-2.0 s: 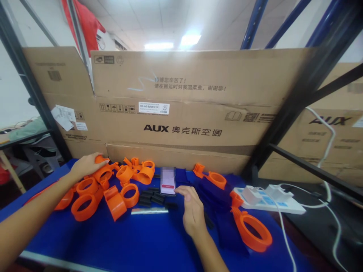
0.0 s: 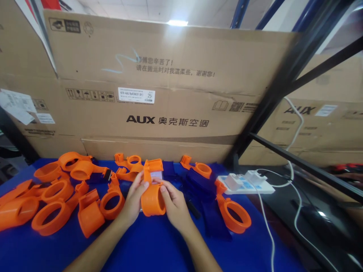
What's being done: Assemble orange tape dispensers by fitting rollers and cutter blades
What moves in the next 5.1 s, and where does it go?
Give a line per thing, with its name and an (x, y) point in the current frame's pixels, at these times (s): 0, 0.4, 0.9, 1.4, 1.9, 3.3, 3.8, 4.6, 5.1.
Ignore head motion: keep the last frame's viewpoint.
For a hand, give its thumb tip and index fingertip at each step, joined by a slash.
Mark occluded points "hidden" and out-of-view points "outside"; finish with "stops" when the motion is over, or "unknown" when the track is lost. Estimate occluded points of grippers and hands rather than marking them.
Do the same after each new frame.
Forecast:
orange tape dispenser: (153, 190) (133, 188) (130, 186) (126, 183) (133, 188) (146, 209) (142, 211) (141, 213) (149, 212)
left hand: (149, 180)/(152, 172) (130, 171)/(133, 177) (127, 170)/(129, 175) (122, 167)/(126, 173) (132, 171)/(133, 175) (150, 183)/(151, 179) (149, 182)/(151, 183) (149, 181)/(150, 193) (152, 182)/(152, 192)
right hand: (162, 186)/(155, 180) (151, 208)/(148, 201) (145, 211)/(143, 209) (131, 225)/(127, 211) (145, 209)/(144, 209) (170, 180)/(167, 179) (168, 181)/(166, 185) (168, 182)/(166, 186) (169, 181)/(166, 182)

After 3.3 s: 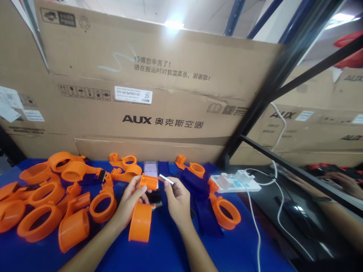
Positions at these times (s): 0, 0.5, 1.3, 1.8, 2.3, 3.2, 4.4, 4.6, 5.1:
orange tape dispenser: (142, 210) (138, 212) (137, 214) (145, 212) (147, 210) (138, 210) (134, 211) (134, 211) (131, 214)
silver cutter blade: (166, 179) (163, 182) (164, 183) (163, 183) (160, 183) (163, 180) (163, 182) (163, 182) (163, 186)
left hand: (147, 184)/(147, 179) (145, 183)/(147, 184) (145, 181)/(147, 194) (148, 182)/(148, 193) (149, 183)/(149, 189) (144, 179)/(143, 191) unknown
right hand: (166, 180)/(163, 180) (164, 181)/(162, 186) (165, 182)/(162, 186) (165, 181)/(162, 182) (163, 183)/(160, 189) (164, 181)/(160, 185) (162, 183)/(162, 190) (161, 183)/(161, 189) (160, 187)/(162, 195)

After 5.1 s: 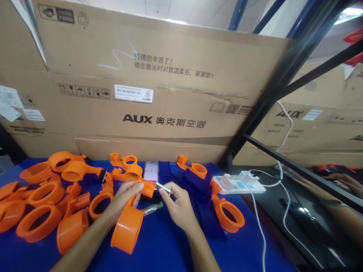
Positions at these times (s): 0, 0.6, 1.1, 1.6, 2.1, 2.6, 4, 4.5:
orange tape dispenser: (131, 216) (138, 209) (139, 211) (143, 214) (135, 205) (119, 200) hidden (144, 218)
silver cutter blade: (163, 187) (154, 177) (155, 178) (148, 180) (140, 173) hidden hidden hidden
black roller: hidden hidden hidden hidden hidden hidden (157, 193) (153, 187)
left hand: (144, 183)/(138, 198) (142, 180)/(139, 190) (144, 182)/(141, 191) (148, 184)/(148, 191) (137, 174)/(135, 191) (124, 168)/(125, 183) unknown
right hand: (160, 188)/(162, 196) (165, 183)/(161, 181) (166, 183)/(162, 178) (156, 193)/(152, 179) (167, 189)/(165, 177) (159, 196)/(154, 192) (157, 194)/(156, 191) (158, 193)/(156, 182)

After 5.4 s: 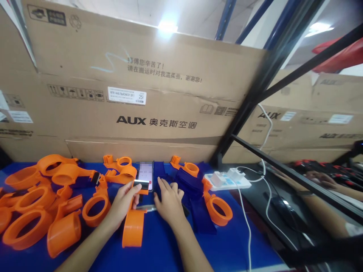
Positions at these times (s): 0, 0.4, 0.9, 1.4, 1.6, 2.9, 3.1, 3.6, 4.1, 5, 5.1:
small dark blue plastic side piece: hidden hidden hidden hidden (164, 179) (152, 184) (152, 183) (151, 185) (150, 185) (146, 186) (146, 186)
right hand: (158, 191)/(158, 178) (162, 190)/(158, 187) (158, 192)/(156, 186) (164, 184)/(160, 182) (167, 179)/(163, 177) (155, 185)/(153, 175) (153, 186)/(151, 178) (151, 190)/(147, 177) (150, 190)/(150, 185) (151, 192)/(148, 194) (151, 193)/(148, 194)

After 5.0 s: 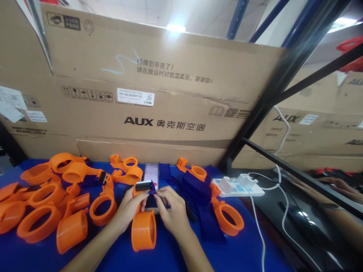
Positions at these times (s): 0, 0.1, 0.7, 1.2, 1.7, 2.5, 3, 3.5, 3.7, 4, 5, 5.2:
orange tape dispenser: (143, 219) (143, 220) (143, 222) (142, 223) (148, 233) (145, 224) (140, 208) (141, 208) (141, 207) (141, 209) (145, 212) (146, 213)
black roller: (143, 187) (143, 187) (143, 186) (143, 187) (148, 198) hidden hidden hidden hidden hidden hidden hidden
small dark blue plastic side piece: (152, 189) (152, 189) (152, 188) (152, 191) (154, 207) (149, 194) (134, 178) (135, 178) (136, 178) (137, 178) (145, 183) (146, 184)
left hand: (149, 190)/(146, 197) (150, 190)/(146, 196) (150, 191)/(146, 197) (153, 199)/(150, 195) (156, 218)/(156, 184) (150, 196)/(152, 184) (135, 179)/(142, 176) (137, 180)/(143, 176) (137, 179)/(143, 177) (138, 181)/(144, 178) (145, 186)/(147, 182) (147, 186)/(147, 179)
right hand: (157, 196)/(154, 197) (157, 196)/(154, 197) (157, 195)/(156, 197) (157, 197)/(157, 197) (157, 202)/(152, 189) (161, 191)/(156, 180) (174, 190)/(175, 180) (191, 187)/(189, 184) (191, 186)/(188, 184) (190, 186)/(190, 182) (194, 182)/(193, 175) unknown

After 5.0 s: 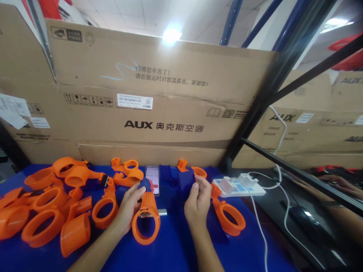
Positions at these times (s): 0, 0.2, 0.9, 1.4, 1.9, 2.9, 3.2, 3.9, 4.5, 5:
orange tape dispenser: (146, 214) (148, 215) (149, 209) (151, 209) (154, 206) (141, 192) (140, 192) (156, 203) (112, 174) (90, 157)
black roller: hidden hidden hidden hidden hidden hidden hidden (159, 176) (139, 168) hidden
dark blue translucent plastic cover: (186, 182) (181, 185) (160, 194) (160, 194) (161, 193) (153, 202) (152, 202) (162, 190) (126, 174) hidden
left hand: (146, 187)/(148, 184) (147, 188)/(147, 181) (145, 186)/(143, 177) stops

